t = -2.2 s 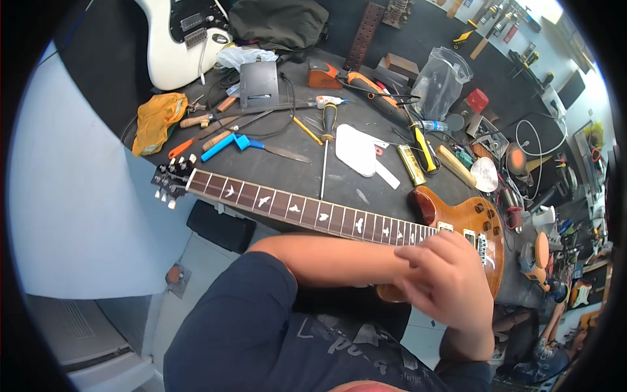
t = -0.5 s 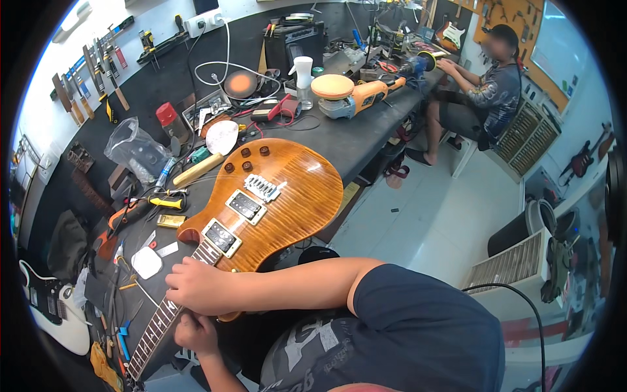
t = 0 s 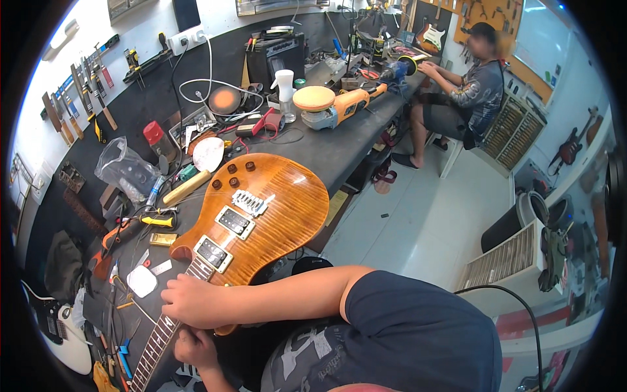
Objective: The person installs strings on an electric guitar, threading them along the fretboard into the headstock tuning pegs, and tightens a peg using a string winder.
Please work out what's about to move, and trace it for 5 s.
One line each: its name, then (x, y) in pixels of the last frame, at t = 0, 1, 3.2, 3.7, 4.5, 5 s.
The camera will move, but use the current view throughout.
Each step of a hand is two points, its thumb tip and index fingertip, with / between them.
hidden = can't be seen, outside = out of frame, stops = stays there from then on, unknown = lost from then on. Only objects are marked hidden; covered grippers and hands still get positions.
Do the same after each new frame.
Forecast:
clear plastic bag: (127, 171) (127, 171) (127, 171) (127, 171) (125, 171) (121, 147)
right hand: (181, 316)/(180, 311) (177, 312)/(175, 307) (180, 304)/(180, 301) (183, 303)/(183, 301) (182, 309)/(180, 306) (185, 313)/(179, 309)

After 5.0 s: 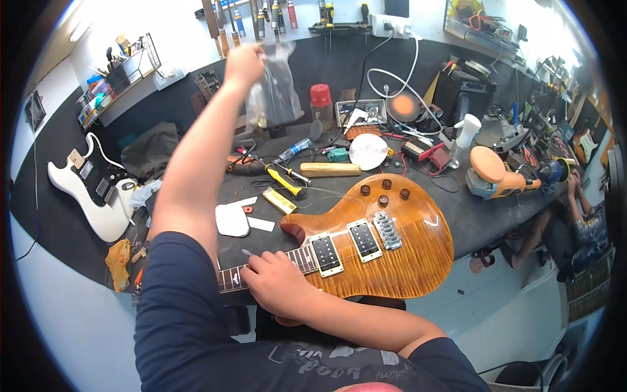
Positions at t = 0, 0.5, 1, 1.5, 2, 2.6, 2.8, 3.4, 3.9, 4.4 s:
clear plastic bag: (273, 88) (273, 103) (276, 112) stops
dark green fabric bag: (150, 150) (150, 150) (150, 150) (154, 150) (158, 150) (153, 158) (134, 138) (54, 142) (24, 173) (108, 139)
thin metal guitar string: (243, 276) (239, 278) (245, 276) (251, 278) (256, 276) (251, 276) (251, 274) (248, 274) (242, 276) (249, 275)
left hand: (262, 55)/(261, 52) (266, 83)/(265, 78) (215, 140)/(215, 128) (159, 164)/(147, 128) (158, 150)/(148, 129) (156, 160)/(151, 140) (139, 146)/(128, 128) (53, 151)/(47, 141) unknown
right hand: (252, 280)/(250, 275) (251, 285)/(250, 280) (258, 283)/(256, 278) (265, 285)/(258, 279) (270, 282)/(262, 276) (265, 281)/(261, 276) (264, 279)/(262, 275) (261, 274)/(262, 271) (258, 273)/(258, 271) (262, 270)/(262, 269)

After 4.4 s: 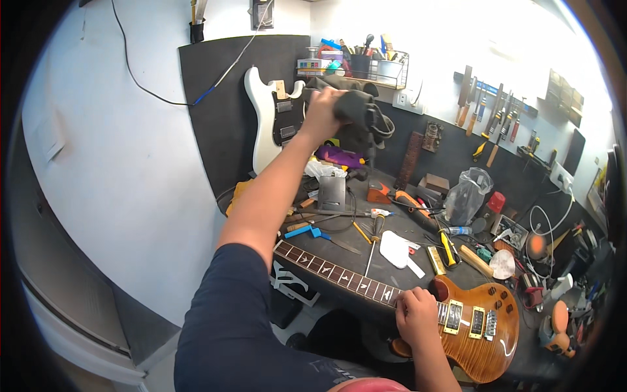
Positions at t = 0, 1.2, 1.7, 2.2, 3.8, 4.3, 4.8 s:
dark green fabric bag: (351, 110) (356, 151) stops
thin metal guitar string: (399, 298) (402, 298) (415, 301) hidden (411, 307) (375, 301) (297, 263)
right hand: (400, 300)/(402, 299) (397, 299)/(401, 296) (407, 291)/(417, 285) (498, 337)/(506, 332) unknown

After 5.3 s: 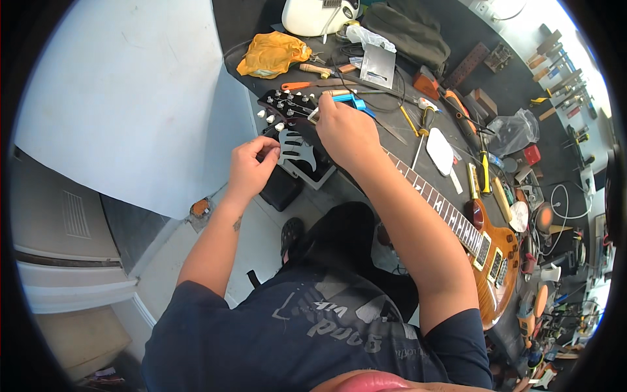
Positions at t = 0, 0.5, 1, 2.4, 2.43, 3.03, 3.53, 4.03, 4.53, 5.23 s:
blue string winder: (347, 99) (347, 99) (347, 99) (258, 92) (253, 104) (258, 119) (259, 123) (266, 125) stops
thin metal guitar string: (302, 127) (301, 120) (301, 114) (308, 112) (307, 114) (305, 113) stops
left hand: (277, 148)/(277, 145) (274, 140)/(275, 138) (269, 126)/(270, 125) (256, 85)/(260, 72) (250, 101)/(253, 88) (252, 120)/(250, 114) (251, 125)/(250, 128) (262, 131)/(260, 136) (267, 134)/(262, 134) (260, 128)/(254, 130)
right hand: (326, 117)/(330, 109) (324, 122)/(321, 116) (315, 126)/(319, 121) (317, 124)/(318, 119) (318, 124)/(318, 119) (320, 126)/(319, 120) (318, 123)/(320, 118) (320, 122)/(310, 109) (322, 121)/(308, 111) (330, 127)/(307, 109)

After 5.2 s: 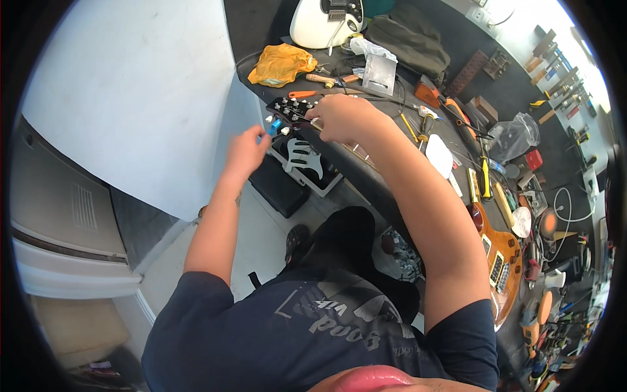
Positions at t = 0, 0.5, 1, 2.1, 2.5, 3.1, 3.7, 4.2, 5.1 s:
blue string winder: (271, 128) (268, 125) (269, 126) (269, 125) (267, 124) (275, 128) (265, 123) (272, 130) (241, 116)
left hand: (266, 133)/(262, 136) (260, 123)/(257, 126) (259, 123)/(257, 127) (262, 130)/(264, 132) (258, 123)/(264, 131) (268, 129)/(271, 139) (258, 122)/(260, 130) (265, 134)/(265, 141) (235, 119)/(239, 123)
right hand: (330, 132)/(310, 116) (330, 133)/(305, 115) (327, 134)/(295, 112) (325, 133)/(292, 112) (334, 130)/(319, 117) (324, 130)/(317, 117) (315, 128)/(298, 110) (315, 129)/(298, 113) (299, 128)/(298, 126)

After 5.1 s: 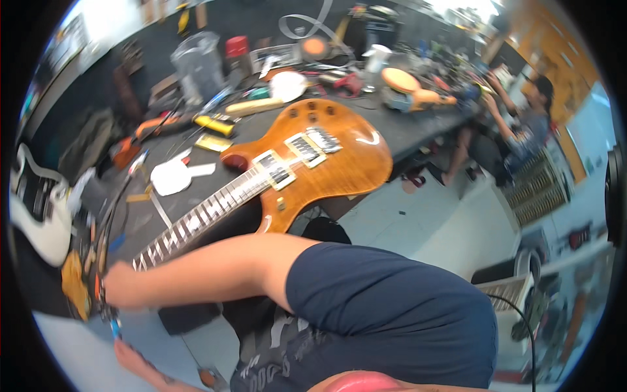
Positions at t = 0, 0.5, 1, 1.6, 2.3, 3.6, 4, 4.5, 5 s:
blue string winder: (116, 328) (125, 313) (119, 315) (120, 315) (121, 316) (118, 301) (124, 305) (124, 306) (120, 341)
left hand: (117, 335)/(122, 332) (126, 322)/(133, 322) (123, 321)/(130, 319) (117, 325)/(123, 323) (123, 321)/(126, 319) (113, 308)/(106, 304) (112, 311)/(107, 305) (111, 310)/(108, 308) (122, 337)/(124, 337)
right hand: (124, 298)/(123, 297) (131, 285)/(118, 285) (131, 284)/(119, 279) (131, 285)/(127, 270) (130, 285)/(127, 266) (128, 287)/(121, 270) (127, 287)/(121, 272) (126, 288)/(120, 273) (127, 289)/(119, 279)

